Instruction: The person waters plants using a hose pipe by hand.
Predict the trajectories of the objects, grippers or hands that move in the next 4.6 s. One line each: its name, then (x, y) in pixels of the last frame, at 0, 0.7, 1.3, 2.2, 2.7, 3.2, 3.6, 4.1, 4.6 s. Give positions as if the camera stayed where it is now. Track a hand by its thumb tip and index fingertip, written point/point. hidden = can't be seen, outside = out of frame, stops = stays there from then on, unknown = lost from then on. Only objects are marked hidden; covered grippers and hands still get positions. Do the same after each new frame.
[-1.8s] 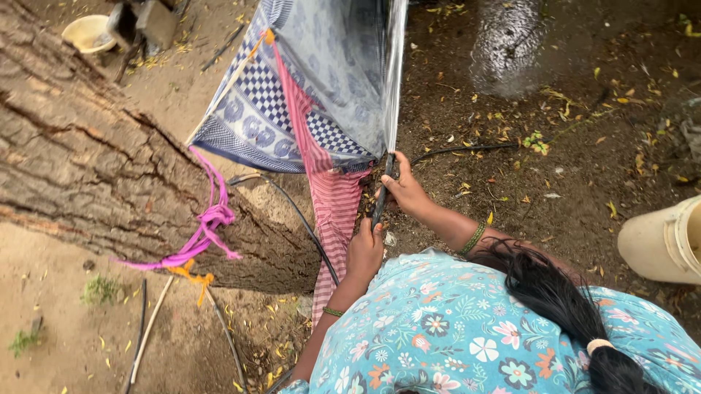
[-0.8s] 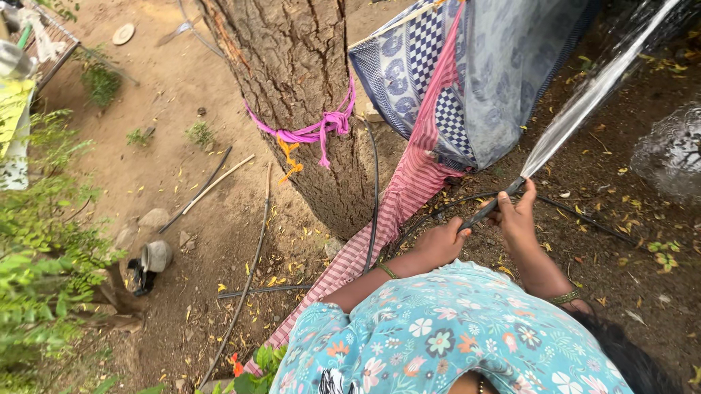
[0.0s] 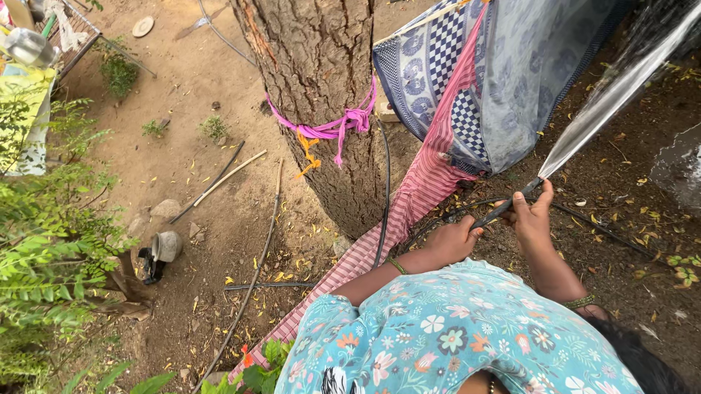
black hose pipe: (498, 210) (478, 199) (559, 175) (670, 132) (664, 119) (665, 119) (680, 115) (681, 112) (676, 118)
left hand: (481, 229)/(468, 229) (466, 219)/(456, 214) (511, 205)/(506, 192) (606, 122)/(613, 111) (593, 130)/(592, 125) (635, 123)/(640, 114) (642, 116)/(637, 115) (638, 114)/(632, 115) (636, 120)/(621, 126)
right hand: (518, 194)/(540, 180) (495, 178)/(518, 159) (617, 150)/(643, 145) outside outside (700, 116)/outside (681, 115)/outside (673, 106)/outside (663, 113)/outside

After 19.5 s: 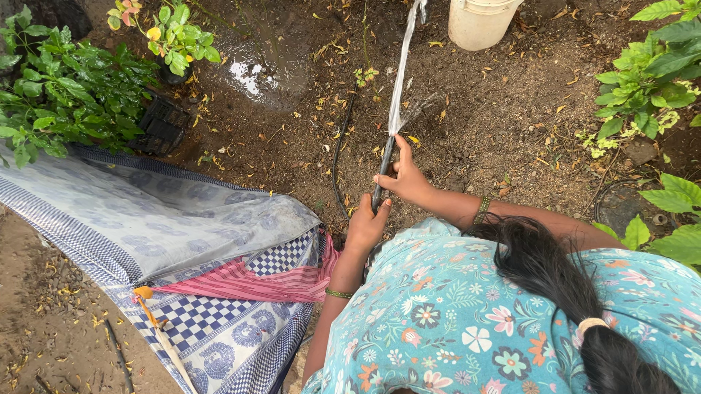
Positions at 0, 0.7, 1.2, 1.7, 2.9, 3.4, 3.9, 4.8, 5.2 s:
black hose pipe: (383, 167) (382, 167) (379, 168) (373, 167) (369, 167) (370, 167) (371, 166) stops
right hand: (378, 178)/(398, 136) (376, 178)/(396, 135) (374, 180)/(392, 137) (368, 180)/(380, 133) (366, 180)/(373, 131) (367, 179)/(375, 132) (367, 179)/(374, 132) (370, 179)/(383, 132) (370, 180)/(382, 133)

